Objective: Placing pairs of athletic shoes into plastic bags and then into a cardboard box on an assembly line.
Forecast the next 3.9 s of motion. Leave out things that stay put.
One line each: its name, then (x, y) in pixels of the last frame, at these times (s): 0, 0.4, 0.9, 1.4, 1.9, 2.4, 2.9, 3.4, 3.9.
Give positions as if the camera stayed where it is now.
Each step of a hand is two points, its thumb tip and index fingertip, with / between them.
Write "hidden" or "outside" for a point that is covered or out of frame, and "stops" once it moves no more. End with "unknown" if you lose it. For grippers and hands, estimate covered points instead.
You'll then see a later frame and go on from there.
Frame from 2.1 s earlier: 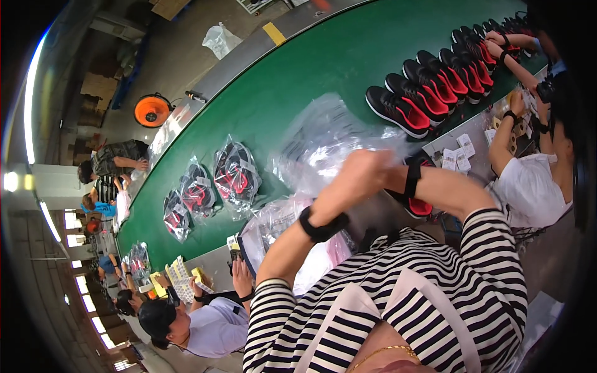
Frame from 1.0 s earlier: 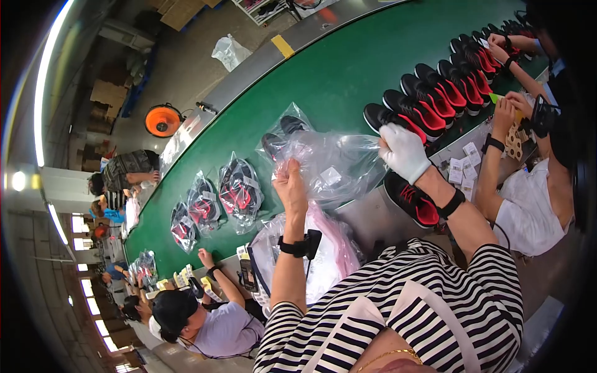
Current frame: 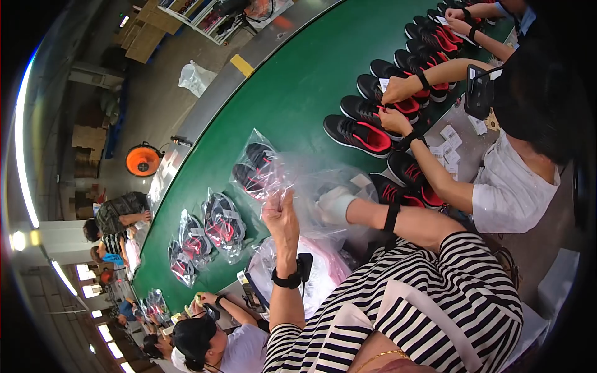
pair of black and red sneakers: (362, 129) (362, 129) (362, 129) (362, 129) (362, 129) (362, 129) (362, 129) (362, 129) (348, 133)
clear plastic bag: (317, 196) (309, 199) (316, 191) (320, 187) (323, 187) (325, 188) (327, 184) (322, 185) (301, 193)
left hand: (285, 192)/(288, 194) (271, 201)/(275, 201) (280, 202)/(284, 201) (286, 198)/(290, 199) (293, 197)/(296, 196) (298, 195)/(300, 195) (301, 191)/(304, 191) (290, 191)/(294, 194) (259, 204)/(264, 206)
right hand: (328, 214)/(332, 209) (335, 212)/(336, 210) (344, 220)/(341, 216) (348, 218)/(346, 215) (354, 215)/(348, 211) (359, 212)/(351, 209) (361, 209)/(355, 207) (360, 201)/(358, 200) (367, 169)/(366, 151)

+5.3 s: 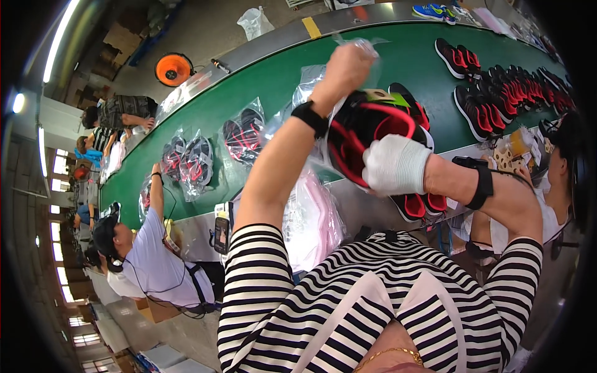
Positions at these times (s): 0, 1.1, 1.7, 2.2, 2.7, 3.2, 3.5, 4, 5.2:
pair of black and red sneakers: (368, 135) (318, 134) (268, 142) stops
pair of black and red sneakers: (410, 112) (410, 112) (410, 112) (410, 112) (410, 112) (381, 117) (386, 97) (385, 143) (334, 106)
clear plastic bag: (322, 103) (318, 133) (267, 142) stops
clear plastic bag: hidden hidden (340, 116) (370, 127) (330, 123) (340, 131) (344, 130) (340, 120) (362, 99)
left hand: (368, 58)/(364, 61) (362, 136)/(355, 132) (331, 109)/(337, 113) (346, 128)/(351, 131) (304, 108)/(306, 111) (309, 113)/(310, 116) (313, 103)/(316, 108) (356, 119)/(359, 118) (384, 136)/(378, 133)
right hand: (379, 187)/(386, 174) (317, 138)/(316, 134) (347, 131)/(343, 138) (365, 140)/(364, 127) (354, 169)/(352, 165) (390, 156)/(396, 147) (401, 117)/(402, 116) (408, 163)/(414, 156) (343, 133)/(340, 126)

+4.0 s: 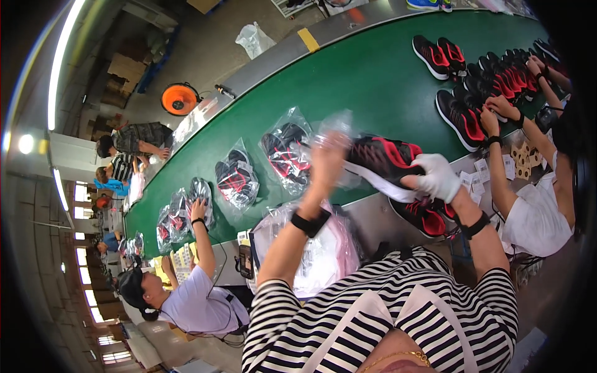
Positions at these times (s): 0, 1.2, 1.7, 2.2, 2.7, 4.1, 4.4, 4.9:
pair of black and red sneakers: (382, 166) (325, 129) (314, 139) stops
pair of black and red sneakers: (438, 56) (438, 56) (438, 56) (438, 56) (438, 56) (427, 78) (411, 128) (390, 125)
clear plastic bag: (331, 149) (355, 119) (335, 111) stops
clear plastic bag: hidden hidden (353, 143) (361, 137) (376, 159) (375, 116) (379, 103) (388, 123)
left hand: (349, 143)/(353, 141) (382, 157)/(375, 154) (354, 133)/(360, 135) (334, 140)/(336, 133) (376, 158)/(374, 152) (349, 64)/(349, 68) (411, 104)/(411, 100) (424, 156)/(423, 154)
right hand: (408, 184)/(416, 174) (341, 155)/(339, 148) (363, 156)/(362, 163) (388, 158)/(389, 139) (362, 163)/(361, 161) (490, 105)/(474, 94) (423, 165)/(435, 150) (413, 162)/(416, 149)

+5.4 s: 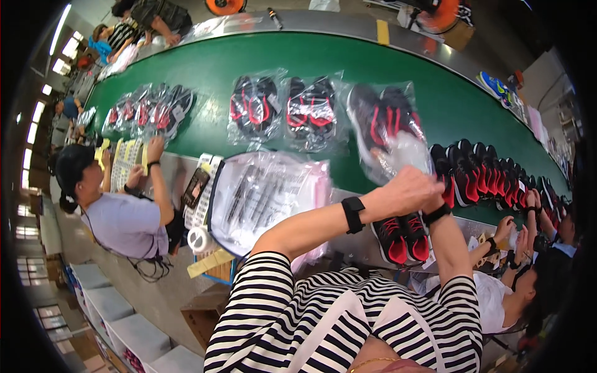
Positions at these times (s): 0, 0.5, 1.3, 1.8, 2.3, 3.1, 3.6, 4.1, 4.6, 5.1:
pair of black and red sneakers: (384, 126) (292, 75) stops
clear plastic bag: (387, 131) (292, 74) stops
bundle of printed plastic bags: hidden hidden (353, 346) (353, 346) (348, 328) (351, 328) (349, 329) (349, 339) outside outside
left hand: (429, 195)/(433, 188) (293, 282)/(292, 275) (372, 352)/(374, 351) (366, 315)/(363, 314) (357, 299)/(358, 297) (354, 298)/(357, 297) (353, 302)/(355, 300) (354, 324)/(357, 320) (350, 364)/(347, 356) outside
right hand: (397, 155)/(390, 147) (362, 181)/(361, 181) (301, 305)/(305, 303) (289, 280)/(292, 276) (279, 268)/(278, 266) (277, 263)/(275, 263) (278, 267)/(276, 266) (280, 264)/(278, 264) (294, 289)/(295, 284) outside/(270, 372)

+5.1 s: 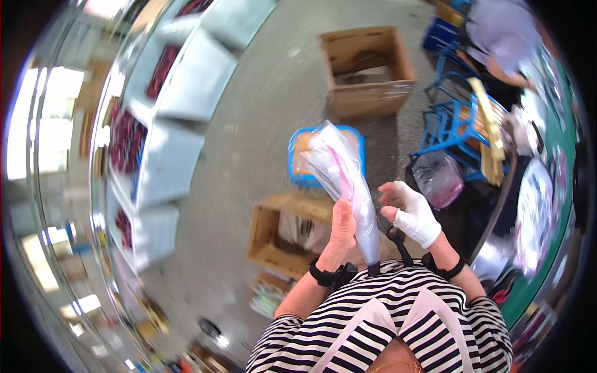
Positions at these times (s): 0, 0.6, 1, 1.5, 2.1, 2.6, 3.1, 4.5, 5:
pair of black and red sneakers: hidden (502, 287) (502, 287) (502, 287) (500, 288) (512, 283) (515, 299) (507, 348) (503, 329)
bundle of printed plastic bags: (343, 182) (546, 194) (544, 300) (546, 305) (559, 277) (557, 267) hidden hidden hidden
clear plastic bag: hidden hidden hidden hidden (543, 291) (545, 287) (544, 299) (526, 338) (515, 341)
left hand: (344, 194)/(361, 189) (549, 179)/(545, 172) (533, 304)/(531, 307) unknown
right hand: (386, 208)/(386, 197) (516, 261)/(516, 262) (537, 275)/(539, 272) (528, 286)/(529, 283) (487, 279)/(489, 284) (498, 270)/(500, 278) (509, 300)/(506, 300) (504, 340)/(498, 346) (504, 327)/(502, 329)

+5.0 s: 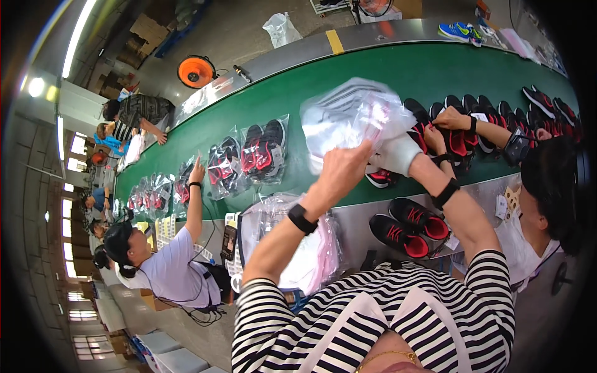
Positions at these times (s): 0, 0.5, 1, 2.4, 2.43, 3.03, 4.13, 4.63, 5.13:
pair of black and red sneakers: (373, 149) (347, 149) (313, 153) hidden hidden (271, 141) stops
pair of black and red sneakers: (422, 123) (422, 123) (422, 123) (422, 123) (422, 123) (353, 147) (413, 154) (401, 145) (330, 127)
bundle of printed plastic bags: (353, 121) (340, 141) (335, 147) (309, 145) (308, 149) (288, 156) (382, 95) (393, 142) (315, 112)
clear plastic bag: (364, 135) (344, 151) (314, 156) hidden hidden (271, 142) stops
clear plastic bag: hidden hidden hidden (339, 178) (336, 180) (322, 164) (384, 118) (400, 150) (327, 128)
left hand: (368, 157)/(368, 151) (384, 155)/(382, 150) (366, 180)/(363, 172) (286, 150)/(286, 144) (277, 153)/(277, 147) (262, 144)/(263, 140) (415, 88)/(414, 87) (409, 182)/(411, 173) (311, 129)/(310, 126)
right hand: (369, 153)/(374, 145) (331, 182)/(327, 174) (348, 188)/(345, 175) (357, 208)/(356, 202) (352, 206)/(349, 200) (364, 190)/(369, 177) (408, 208)/(418, 188) (368, 198)/(367, 184) (312, 169)/(313, 163)

